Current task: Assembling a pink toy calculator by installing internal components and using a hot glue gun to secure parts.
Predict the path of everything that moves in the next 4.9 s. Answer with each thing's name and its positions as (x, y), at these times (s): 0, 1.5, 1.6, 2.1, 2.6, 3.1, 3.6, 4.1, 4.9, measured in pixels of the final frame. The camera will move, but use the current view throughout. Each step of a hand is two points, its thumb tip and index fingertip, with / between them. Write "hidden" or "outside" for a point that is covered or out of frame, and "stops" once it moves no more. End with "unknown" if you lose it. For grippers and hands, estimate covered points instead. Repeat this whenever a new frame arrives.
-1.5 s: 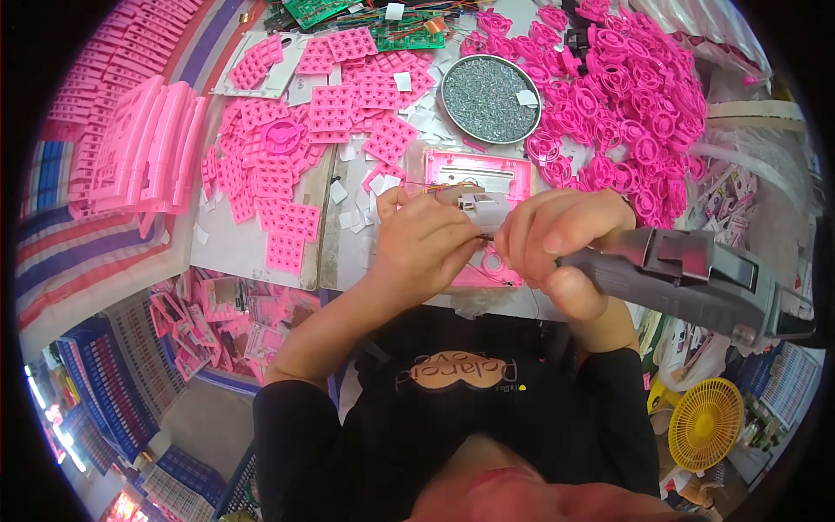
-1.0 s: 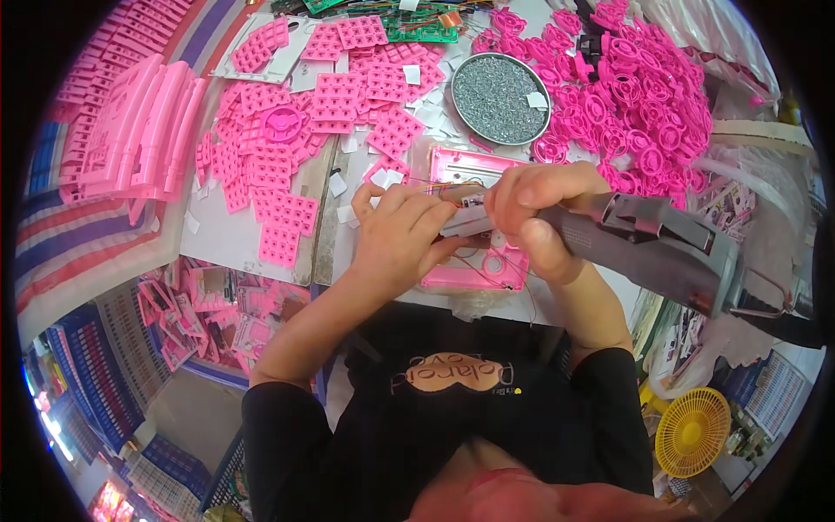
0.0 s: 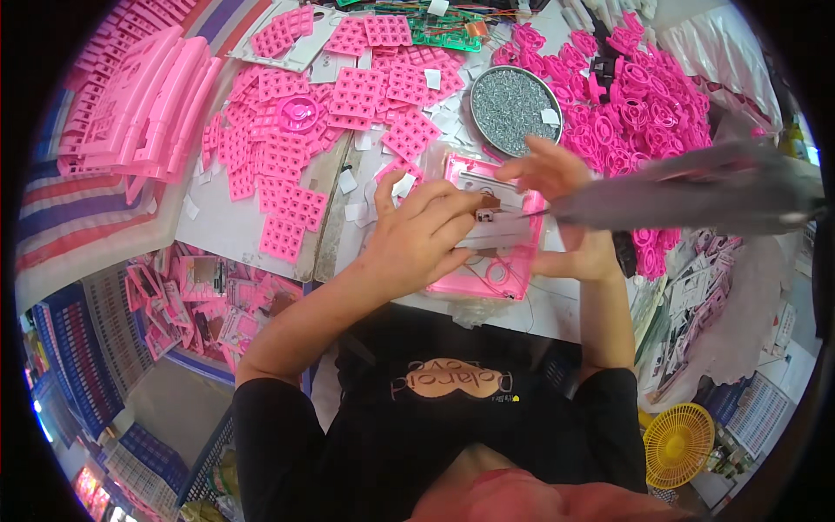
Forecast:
grey electric screwdriver: (685, 193) (685, 193) (685, 193) (706, 141) (714, 264) (667, 183) (736, 155) stops
grey plastic motor housing: (493, 230) (489, 183) (492, 182) (506, 189) (506, 189) (510, 190) (466, 180) hidden hidden
magenta plastic knob wheel: hidden hidden hidden hidden hidden hidden hidden (520, 238) (499, 252)
left hand: (467, 254)/(474, 223) (487, 149)/(477, 140) (504, 117)/(492, 111) (514, 130)/(503, 127) (509, 222)/(512, 214) (496, 202)/(504, 180) (452, 200)/(467, 169) (249, 298)/(239, 263) (468, 300)/(490, 258)
right hand: (513, 269)/(515, 171) (508, 201)/(512, 177) (515, 202)/(517, 176) (619, 135)/(618, 84) (619, 240)/(630, 193) (555, 158)/(572, 146) (602, 155)/(601, 140) (544, 246)/(546, 238) (507, 238)/(504, 228)

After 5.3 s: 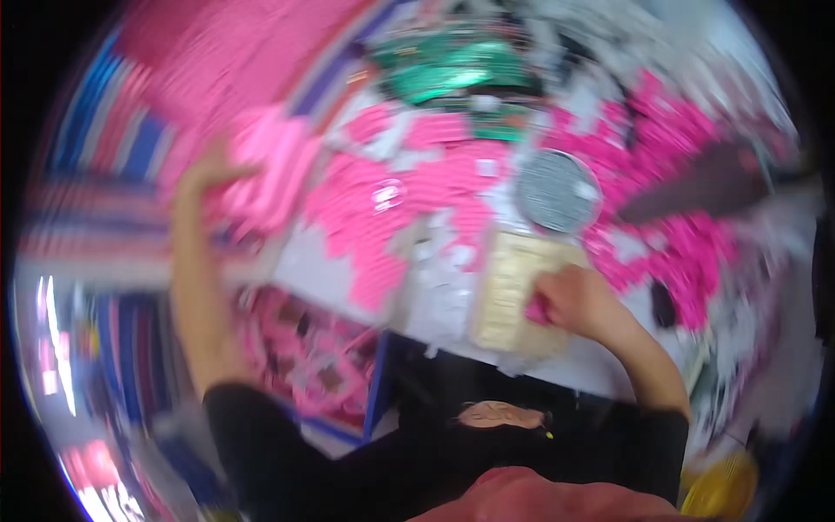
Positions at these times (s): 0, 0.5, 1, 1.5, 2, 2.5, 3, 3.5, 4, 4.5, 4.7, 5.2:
pink plastic toy frame: (254, 163) (208, 181) (437, 213) (436, 237) (449, 245) (458, 249) (566, 268) (532, 267) (524, 271) (514, 282) (511, 285) (513, 288)
Hello Kitty printed faceplate: hidden hidden hidden hidden hidden hidden (647, 328) (525, 277) (492, 284) (508, 294) (505, 296) (503, 302)
left hand: (256, 167)/(226, 120) (273, 166)/(253, 134) (398, 244)/(384, 199) (413, 267)/(402, 226) (416, 275)/(411, 242) (420, 274)/(417, 244) (533, 324)/(536, 282) (477, 287)/(485, 269) (483, 293)/(439, 223) (490, 309)/(457, 245) (490, 313)/(456, 249) (489, 315)/(456, 255)
right hand: (547, 310)/(546, 301) (725, 303)/(733, 299) (764, 327)/(772, 315) (768, 307)/(771, 305) (767, 313)/(771, 309) (745, 250)/(751, 250) (639, 348)/(639, 346) (568, 305)/(589, 253) (557, 303)/(550, 262) (535, 328)/(544, 269) (529, 337)/(542, 272) (532, 342)/(529, 272)

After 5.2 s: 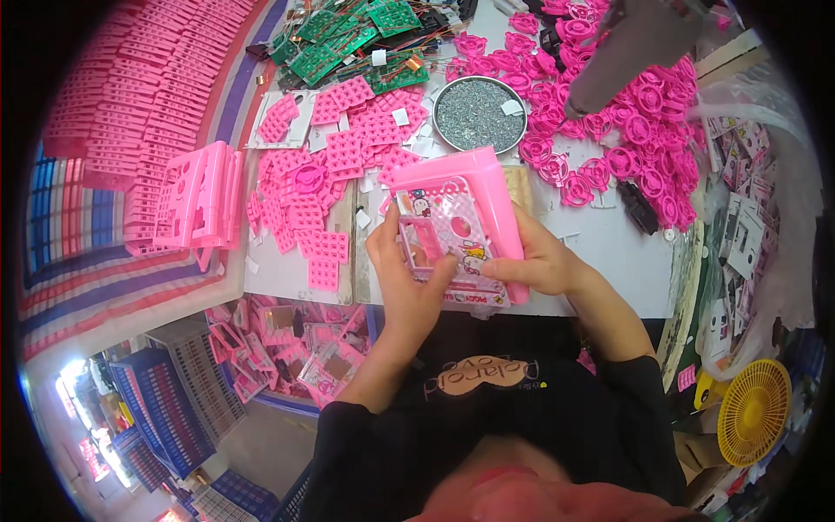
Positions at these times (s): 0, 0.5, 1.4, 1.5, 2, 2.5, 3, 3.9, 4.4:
pink plastic toy frame: (457, 224) (453, 231) (453, 235) (451, 234) (457, 207) (454, 215) (485, 217) (478, 226) (478, 226)
Hello Kitty printed faceplate: (447, 241) (444, 249) (451, 254) (448, 252) (454, 218) (454, 232) (475, 240) hidden hidden
left hand: (442, 259)/(390, 207) (447, 266)/(390, 218) (397, 230)/(385, 211) (380, 222)/(387, 209) (400, 230)/(413, 235) (386, 207)/(399, 187) (416, 245)/(433, 229) (475, 273)/(487, 249) (469, 271)/(484, 249)
right hand: (481, 276)/(464, 202) (469, 294)/(457, 210) (483, 275)/(463, 206) (482, 274)/(463, 204) (504, 252)/(491, 225) (503, 253)/(494, 237) (535, 223)/(515, 191) (600, 186)/(599, 176) (664, 248)/(666, 246)

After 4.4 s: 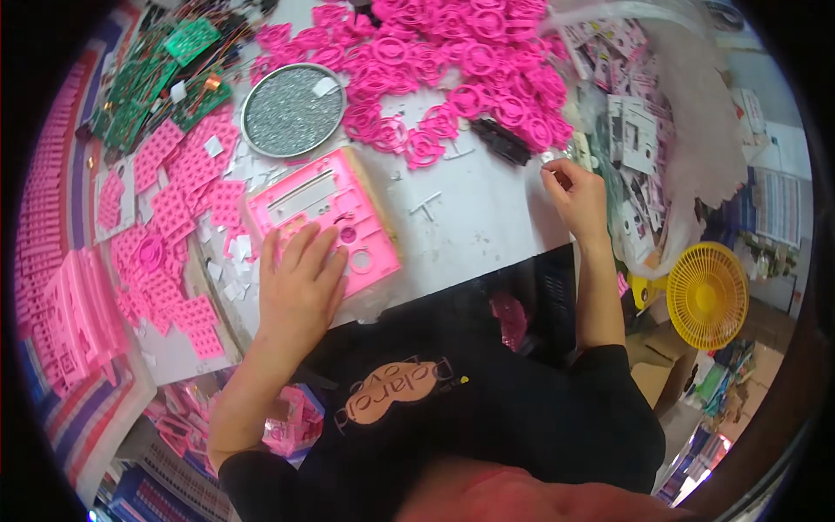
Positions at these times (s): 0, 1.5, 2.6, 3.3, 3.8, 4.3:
grey electric screwdriver: outside outside outside (398, 205) (402, 197) (392, 244)
small white disc: (548, 159) (356, 236) (356, 233) (356, 233) (356, 233) hidden
left hand: (337, 280)/(342, 252) (341, 272)/(335, 244) (300, 113)/(297, 110) (359, 254)/(357, 245) (355, 254)/(341, 229) (356, 261)/(357, 253)
right hand: (547, 173)/(548, 170) (370, 233)/(368, 222) (494, 50)/(519, 23) (373, 259)/(369, 197) (353, 240)/(355, 201) (337, 251)/(350, 238)

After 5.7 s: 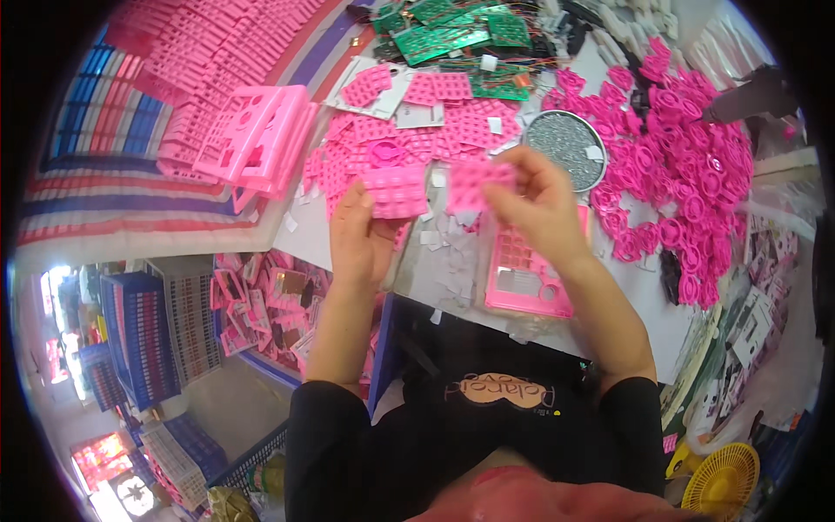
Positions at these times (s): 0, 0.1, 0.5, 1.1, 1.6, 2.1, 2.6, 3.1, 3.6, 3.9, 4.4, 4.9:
pink rubber keypad: (395, 192) (366, 208) (419, 216) (531, 280) (518, 250) hidden hidden hidden (523, 253) stops
circuit board with wires: hidden hidden hidden hidden hidden hidden (456, 37) (418, 6) (472, 167) (476, 229) (462, 234) (468, 248)
left hand: (372, 194)/(393, 178) (348, 203)/(376, 184) (390, 216)/(408, 199) (481, 273)/(493, 250) (444, 255)/(453, 244) (437, 216)/(444, 206) (436, 43)/(403, 43) (407, 24)/(399, 22) (466, 175)/(479, 165) (463, 250)/(441, 196) (457, 237)/(474, 214) (472, 256)/(492, 236)
right hand: (482, 198)/(484, 168) (489, 180)/(492, 157) (493, 189)/(470, 202) (537, 287)/(528, 266) (519, 244)/(520, 225) (502, 317)/(509, 245) (502, 321)/(510, 245) (503, 315)/(505, 247) (508, 190)/(488, 173) (516, 227)/(503, 212) (555, 208)/(530, 201) (556, 230)/(512, 233)

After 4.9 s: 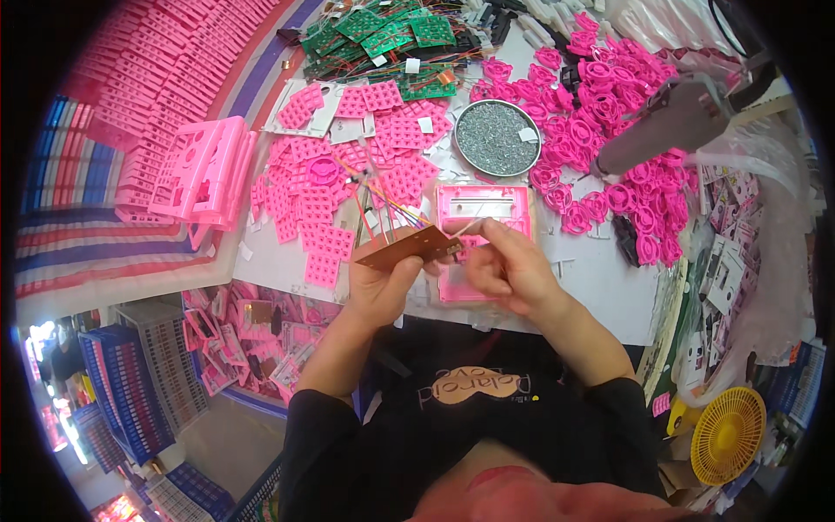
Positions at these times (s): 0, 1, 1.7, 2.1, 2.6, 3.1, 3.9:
grey electric screwdriver: (668, 125) (668, 125) (668, 125) (668, 125) (668, 125) (668, 125) (585, 193)
circuit board with wires: (406, 247) (477, 251) (458, 235) (465, 230) stops
left hand: (413, 255)/(429, 232) (456, 323)/(463, 288) (463, 298)/(460, 260) (455, 253)/(455, 239) (503, 119)/(491, 119) (486, 187)/(474, 183) (466, 263)/(462, 253)
right hand: (494, 214)/(452, 226) (481, 257)/(464, 235) (480, 240)/(477, 206) (481, 275)/(474, 237) (483, 280)/(473, 242) (480, 274)/(476, 240) (481, 232)/(487, 189)

